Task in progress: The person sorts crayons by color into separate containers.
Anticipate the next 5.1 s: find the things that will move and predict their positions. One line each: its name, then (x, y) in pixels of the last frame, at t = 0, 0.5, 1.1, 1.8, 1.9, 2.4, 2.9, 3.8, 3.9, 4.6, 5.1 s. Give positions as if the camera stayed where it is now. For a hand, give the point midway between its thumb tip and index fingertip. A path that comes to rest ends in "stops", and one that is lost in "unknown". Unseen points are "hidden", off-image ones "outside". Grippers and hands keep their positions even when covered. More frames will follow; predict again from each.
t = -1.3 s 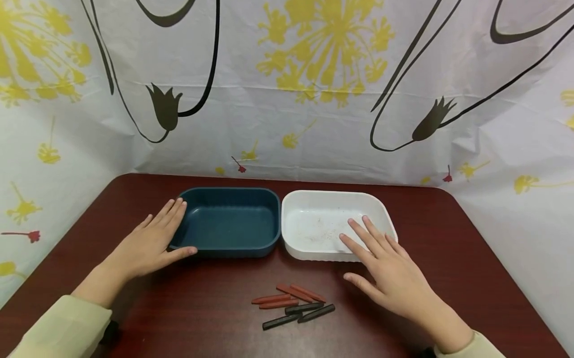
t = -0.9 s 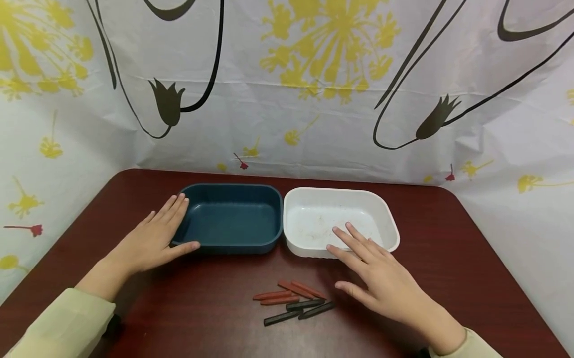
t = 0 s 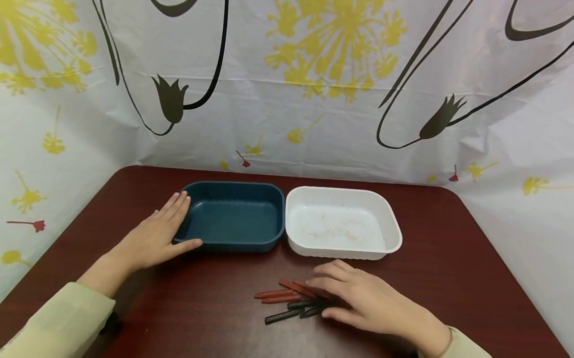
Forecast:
black crayon: (313, 311) (313, 311) (316, 311) (316, 311) (315, 311) (307, 301) (295, 289) (288, 251) (285, 248) (264, 228) (255, 217)
right hand: (318, 300) (324, 313) (331, 313) (331, 310) (330, 311) (319, 301) (307, 289) (298, 253) (295, 250) (276, 232) (266, 221)

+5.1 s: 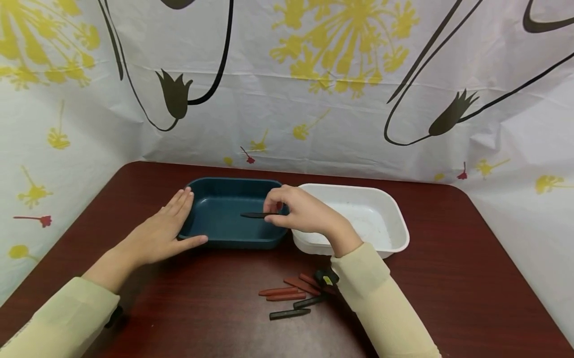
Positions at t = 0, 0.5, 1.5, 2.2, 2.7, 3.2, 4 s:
black crayon: (260, 215) (250, 211) (264, 233) stops
right hand: (271, 219) (261, 215) (262, 212) (266, 216) (272, 218) (275, 225) (288, 240)

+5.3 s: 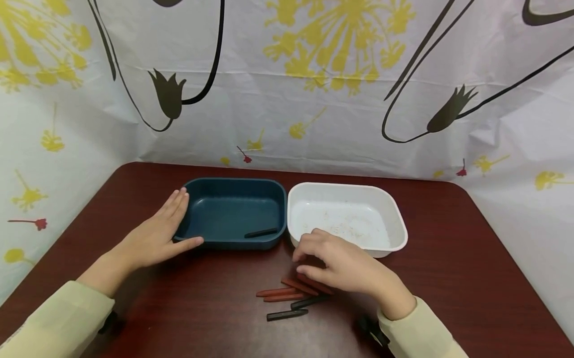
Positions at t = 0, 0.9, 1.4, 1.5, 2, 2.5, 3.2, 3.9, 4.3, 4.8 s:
black crayon: (308, 301) (308, 301) (304, 303) (304, 303) (303, 303) (305, 306) (304, 304) (295, 293) (292, 286) (284, 282)
right hand: (302, 268) (311, 296) (316, 303) (315, 305) (315, 308) (318, 308) (318, 306) (306, 292) (302, 286) (296, 283)

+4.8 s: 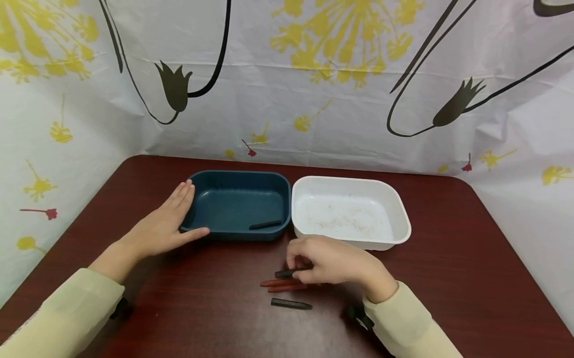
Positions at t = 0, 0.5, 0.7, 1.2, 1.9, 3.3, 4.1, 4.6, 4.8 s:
black crayon: (289, 272) (285, 259) (283, 253) (275, 239) (270, 221) (251, 209) (254, 204) stops
right hand: (300, 274) (295, 262) (292, 254) (283, 240) (277, 224) (257, 211) (266, 209) (272, 210) (276, 210)

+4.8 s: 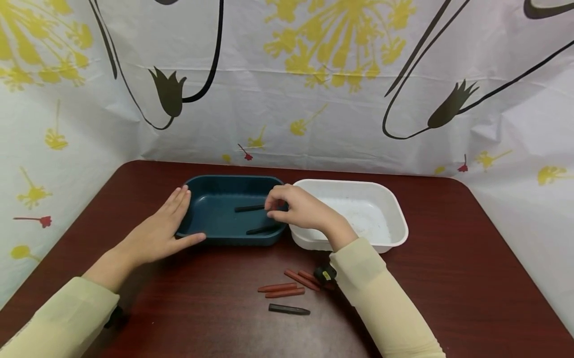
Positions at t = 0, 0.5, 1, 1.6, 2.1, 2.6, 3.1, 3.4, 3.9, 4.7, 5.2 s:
right hand: (272, 214) (280, 214) (288, 218) (296, 224) (306, 228) (309, 241) (306, 256) (303, 262) (297, 277) (289, 307) (291, 312)

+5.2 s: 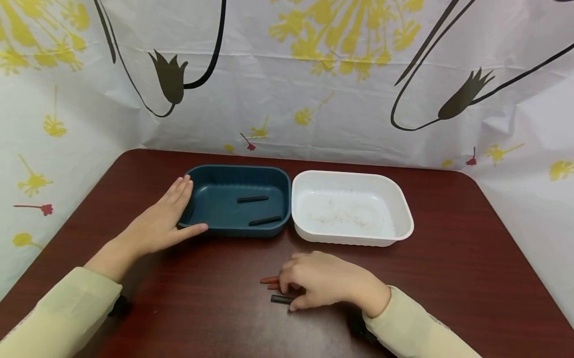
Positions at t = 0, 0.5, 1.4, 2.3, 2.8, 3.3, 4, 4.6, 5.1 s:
black crayon: (283, 299) (284, 304) (285, 303) (282, 289) (277, 278) (273, 262) (265, 246) (260, 229) (260, 218)
right hand: (294, 305) (294, 307) (296, 304) (293, 289) (288, 276) (285, 261) (276, 245) (271, 230) (269, 220)

